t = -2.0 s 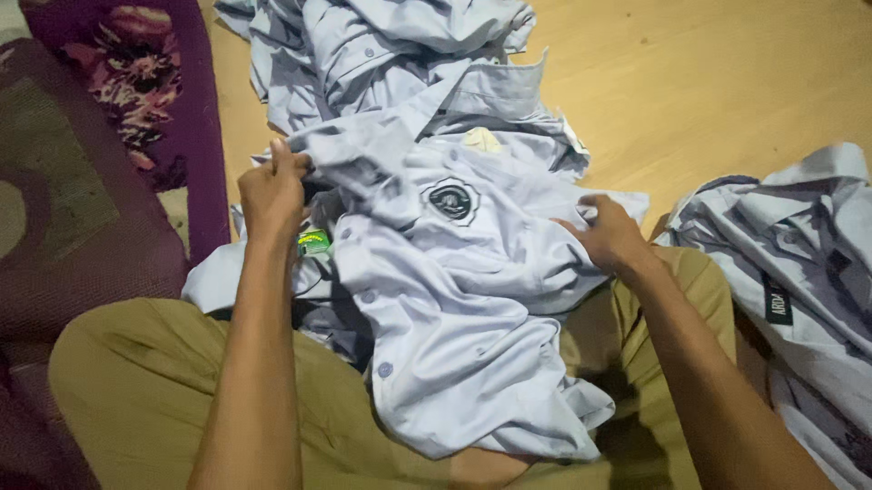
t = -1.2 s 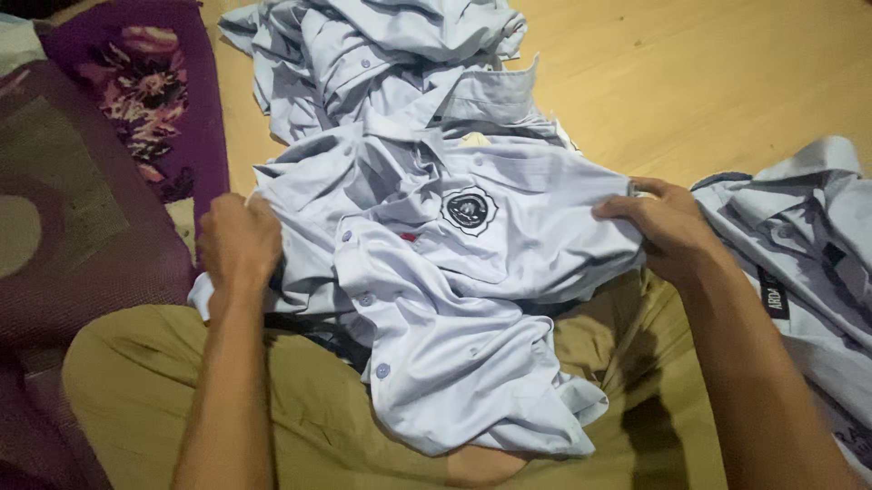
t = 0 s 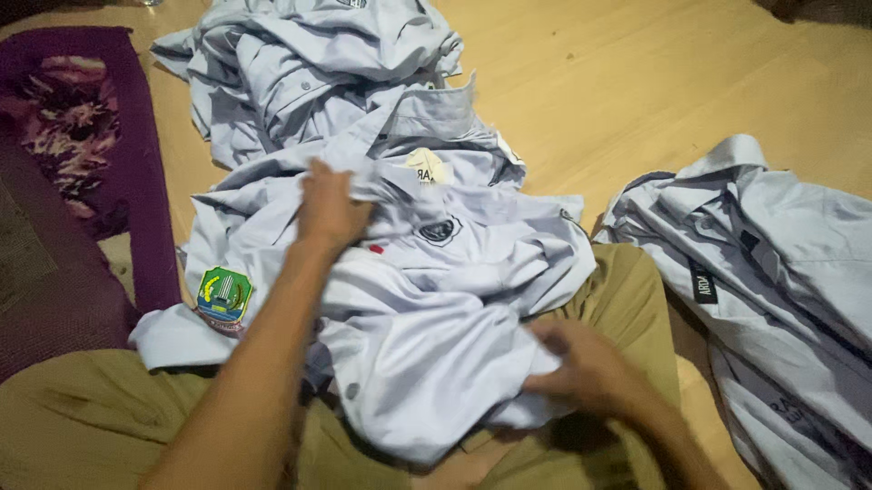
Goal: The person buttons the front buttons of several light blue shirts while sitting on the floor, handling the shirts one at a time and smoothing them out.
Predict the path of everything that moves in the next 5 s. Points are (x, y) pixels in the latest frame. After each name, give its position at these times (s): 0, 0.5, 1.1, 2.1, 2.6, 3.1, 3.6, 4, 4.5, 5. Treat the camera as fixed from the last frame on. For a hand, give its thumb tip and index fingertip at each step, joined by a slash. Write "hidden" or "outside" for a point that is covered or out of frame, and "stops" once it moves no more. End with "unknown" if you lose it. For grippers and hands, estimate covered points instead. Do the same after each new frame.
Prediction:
light blue shirt with name tag and green patch: (416, 286) (405, 263) (399, 264) (350, 251) (366, 262) (381, 261) (355, 260) (360, 253) stops
left hand: (367, 201)/(356, 190) (194, 228)/(168, 218) (143, 213)/(128, 237) (39, 238)/(39, 259) (103, 225)/(107, 278) (80, 222)/(80, 211) (76, 268)/(62, 242) (102, 238)/(97, 253) (62, 174)/(132, 185) (101, 222)/(90, 242)
right hand: (521, 387)/(516, 346) (610, 238)/(653, 192) (627, 214)/(663, 202) (596, 167)/(596, 169) (590, 188)/(589, 195) (611, 251)/(631, 239) (549, 308)/(552, 267) (575, 207)/(572, 226) (559, 215)/(575, 199) (537, 211)/(551, 203)

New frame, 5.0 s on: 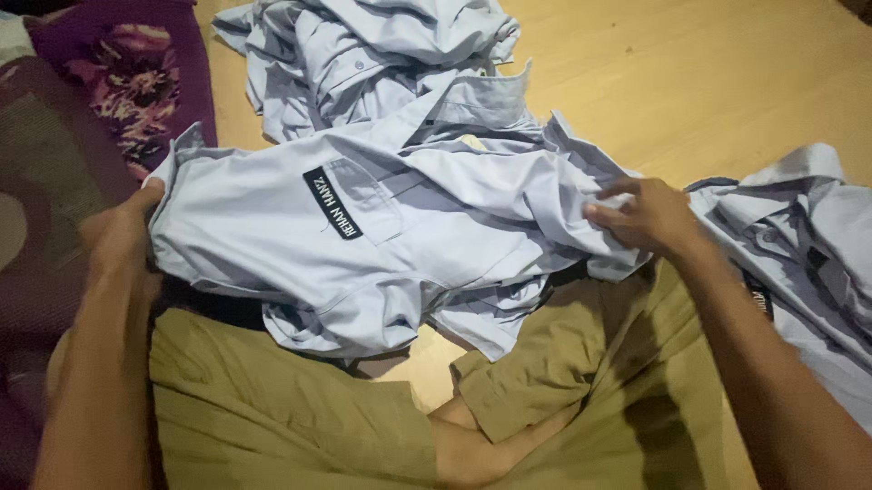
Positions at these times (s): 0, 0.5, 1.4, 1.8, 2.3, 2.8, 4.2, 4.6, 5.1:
light blue shirt with name tag and green patch: (402, 231) (410, 239) (411, 235) (408, 229) (416, 226) (404, 227) (431, 219) stops
left hand: (164, 184)/(153, 203) (163, 187)/(132, 196) (161, 192)/(133, 217) (138, 157)/(154, 164) (227, 181)/(232, 184) (174, 171)/(181, 183) (282, 251)/(246, 204) (277, 258)/(259, 230) (254, 191)/(227, 196)
right hand: (586, 208)/(600, 201) (632, 185)/(631, 188) (688, 129)/(713, 128) (631, 187)/(640, 176) (329, 330)/(347, 345) (590, 193)/(586, 197) (633, 319)/(634, 306) (745, 169)/(734, 153) (743, 177)/(737, 152)

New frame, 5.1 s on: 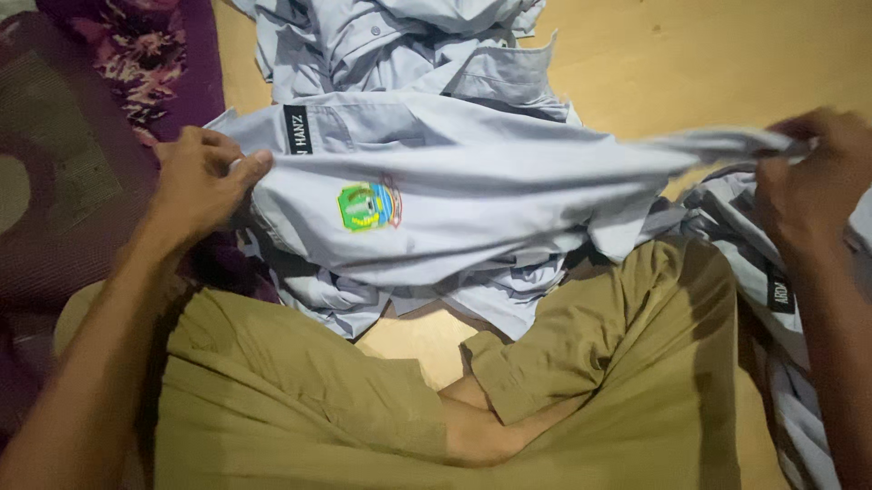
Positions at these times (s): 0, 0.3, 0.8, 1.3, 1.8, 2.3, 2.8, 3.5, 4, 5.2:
light blue shirt with name tag and green patch: (443, 191) (444, 197) (454, 203) (470, 211) (450, 203) (443, 210) (464, 243) (452, 249) (458, 231) (444, 213)
left hand: (265, 157)/(238, 161) (269, 178)/(254, 189) (282, 194)/(280, 166) (344, 174)/(322, 203) (337, 146)/(310, 156) (322, 168)/(332, 129) (383, 220)/(371, 223) (373, 191)/(378, 194) (333, 213)/(359, 158) (210, 221)/(216, 200)
right hand: (776, 163)/(772, 136) (716, 188)/(719, 186) (718, 182)/(743, 188) (706, 230)/(693, 231) (655, 190)/(665, 166) (614, 174)/(621, 163) (633, 167)/(633, 154) (472, 179)/(474, 148) (547, 132)/(533, 102) (600, 115)/(622, 103)

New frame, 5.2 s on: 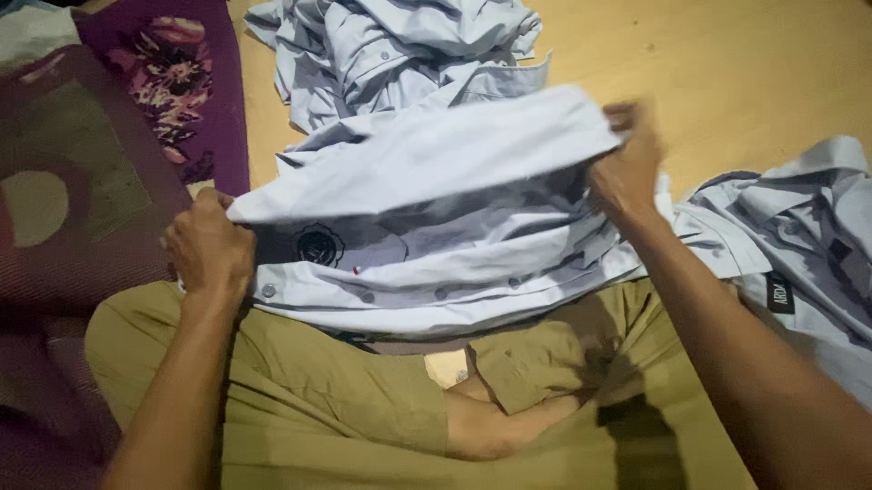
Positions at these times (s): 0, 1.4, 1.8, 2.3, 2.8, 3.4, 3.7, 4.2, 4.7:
light blue shirt with name tag and green patch: (443, 218) (440, 246) (449, 249) (440, 251) (447, 255) (472, 197) (489, 168) (527, 169) outside
left hand: (227, 229)/(233, 210) (209, 235)/(212, 191) (224, 250)/(236, 232) (359, 268)/(334, 213) (347, 282)/(369, 228) (319, 223)/(351, 151) (333, 196)/(368, 130) (358, 150)/(398, 124) (702, 111)/(732, 97)
right hand: (586, 124)/(606, 113) (649, 238)/(650, 204) (682, 256)/(663, 221) (505, 232)/(537, 185) (562, 249)/(561, 227) (613, 214)/(605, 167) (657, 187)/(638, 145) (682, 197)/(653, 156) outside

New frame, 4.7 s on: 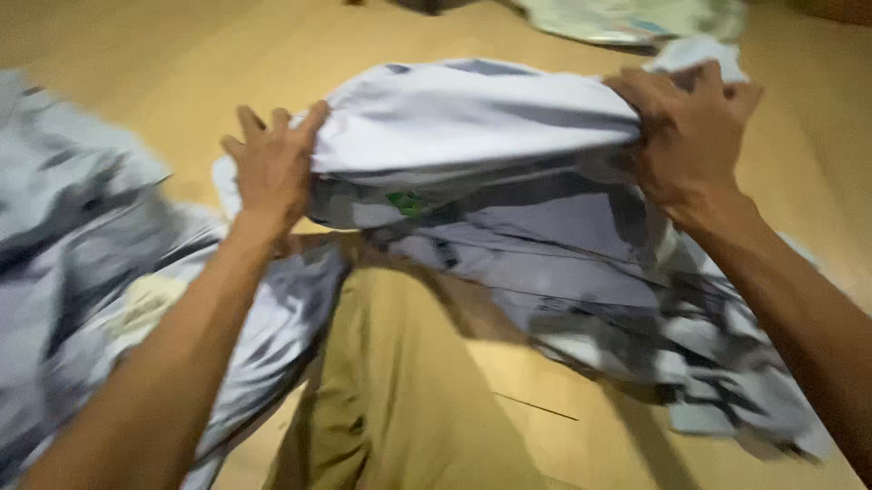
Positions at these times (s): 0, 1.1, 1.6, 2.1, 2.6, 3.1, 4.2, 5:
light blue shirt with name tag and green patch: (470, 136) (322, 209) stops
light blue button-up shirt: (266, 327) (266, 327) (266, 327) (245, 356) (243, 369) (208, 365) (141, 415) (304, 282)
left hand: (307, 137)/(321, 113) (556, 140)/(537, 52) (370, 224)/(313, 158) (306, 349)/(239, 332) (211, 364)/(184, 369) (103, 424)/(73, 418) outside (243, 314)/(237, 325)
right hand: (633, 121)/(604, 80) (844, 141)/outside (616, 104)/(608, 101) (357, 264)/(352, 232) (316, 242)/(328, 234) (296, 252)/(335, 235) (211, 309)/(205, 278) (302, 208)/(325, 189)

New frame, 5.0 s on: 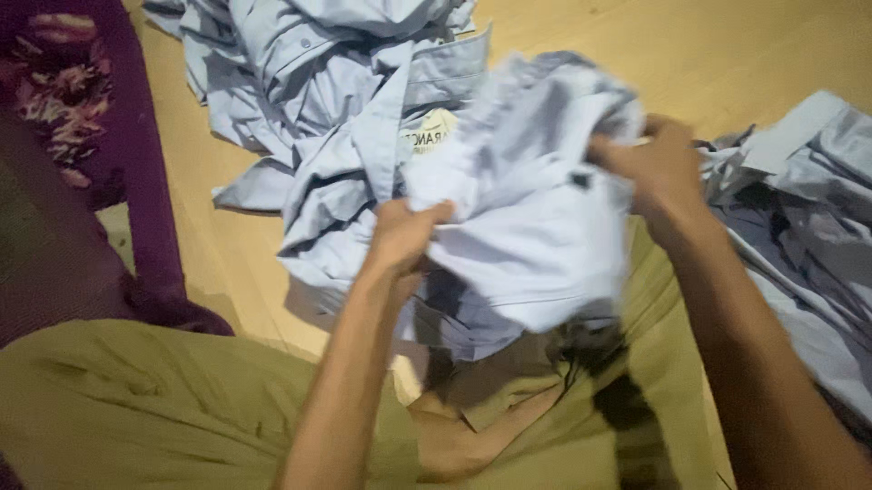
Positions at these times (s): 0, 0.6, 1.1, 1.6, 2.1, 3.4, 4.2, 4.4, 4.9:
light blue button-up shirt: (490, 211) (395, 248) (378, 248) (387, 284) (424, 280) (421, 275) (444, 288) (442, 281) (438, 279)
left hand: (458, 208)/(435, 213) (303, 210)/(214, 198) (407, 265)/(383, 268) (255, 215)/(256, 235) (282, 225)/(236, 235) (308, 236)/(323, 222) (294, 277)/(328, 258) (311, 262)/(313, 247) (286, 253)/(236, 244)
right hand: (579, 145)/(606, 139) (490, 217)/(517, 208) (466, 301)/(468, 230) (355, 202)/(426, 225) (418, 203)/(435, 171) (485, 217)/(512, 196) (576, 217)/(581, 199) (580, 188)/(582, 184) (584, 194)/(583, 169)

